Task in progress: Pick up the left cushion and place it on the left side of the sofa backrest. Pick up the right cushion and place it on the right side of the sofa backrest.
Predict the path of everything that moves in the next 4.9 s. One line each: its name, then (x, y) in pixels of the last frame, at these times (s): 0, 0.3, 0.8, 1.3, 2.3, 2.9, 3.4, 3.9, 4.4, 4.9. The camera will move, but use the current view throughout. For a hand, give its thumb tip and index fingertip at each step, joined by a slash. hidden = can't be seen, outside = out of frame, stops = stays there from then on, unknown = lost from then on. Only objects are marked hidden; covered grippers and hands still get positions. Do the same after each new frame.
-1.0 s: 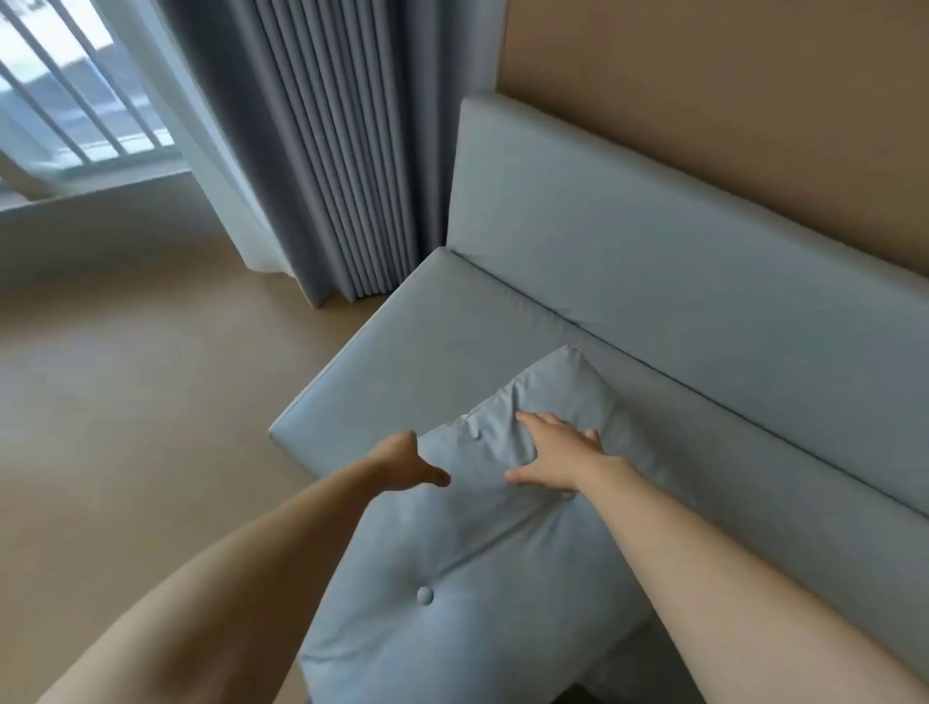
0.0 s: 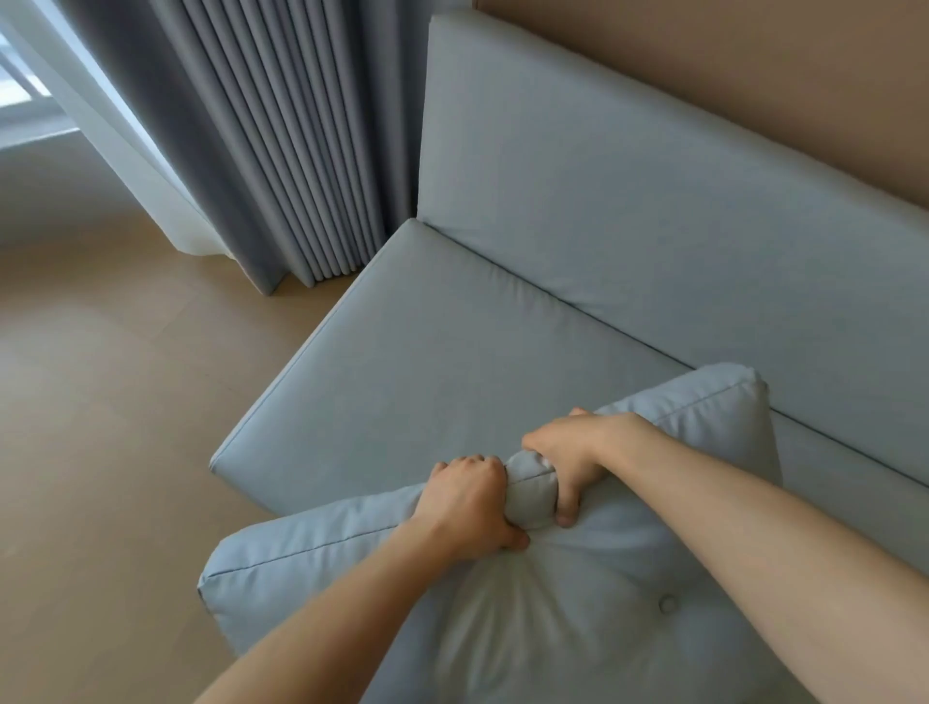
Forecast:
grey buttoned cushion: (530, 595) (555, 555) (591, 254) (561, 248) (587, 282) stops
left hand: (525, 539)/(494, 492) (578, 516)/(560, 468) (641, 171)/(655, 108) (560, 199)/(609, 91) outside outside outside outside unknown
right hand: (563, 532)/(546, 470) (644, 513)/(646, 462) (688, 195)/(723, 160) (606, 197)/(655, 119) outside outside outside outside unknown

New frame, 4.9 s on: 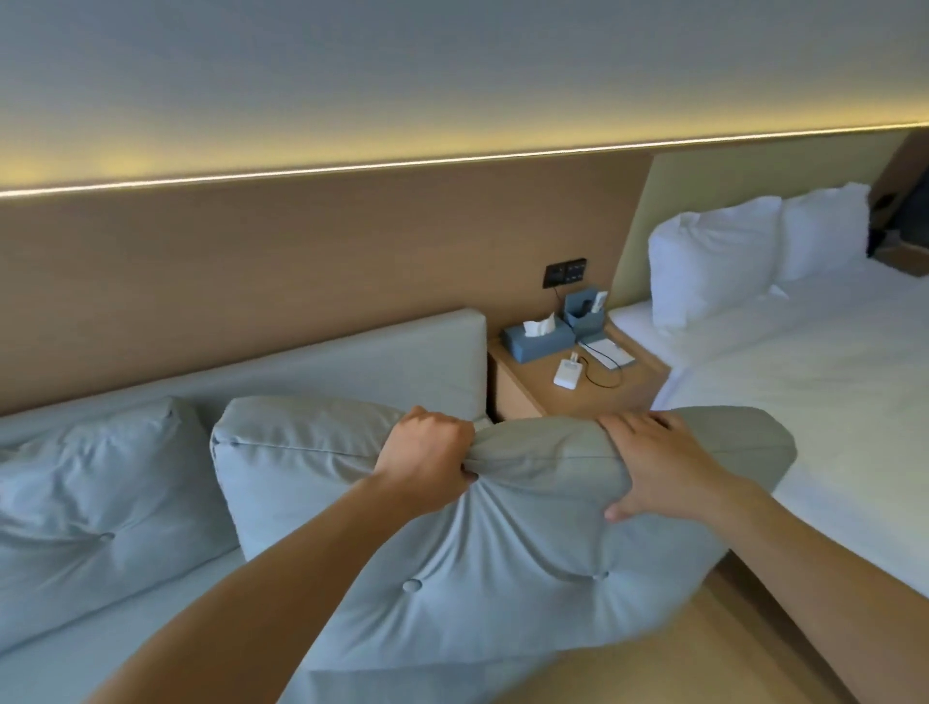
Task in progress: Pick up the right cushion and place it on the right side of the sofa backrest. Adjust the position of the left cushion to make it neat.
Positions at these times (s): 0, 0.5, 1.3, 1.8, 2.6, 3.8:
grey buttoned cushion: (87, 515) (87, 515) (87, 515) (87, 515) (87, 515) (70, 526)
grey buttoned cushion: (493, 530) (394, 415) (403, 406) (403, 401) (397, 402) (157, 430)
left hand: (466, 462)/(453, 448) (354, 367)/(340, 355) (385, 389)/(354, 348) (414, 386)/(390, 334) (390, 391)/(370, 342) outside
right hand: (602, 523)/(596, 420) (440, 368)/(439, 332) (443, 383)/(431, 333) (504, 317)/(524, 331) (483, 329)/(503, 343) (9, 524)/outside

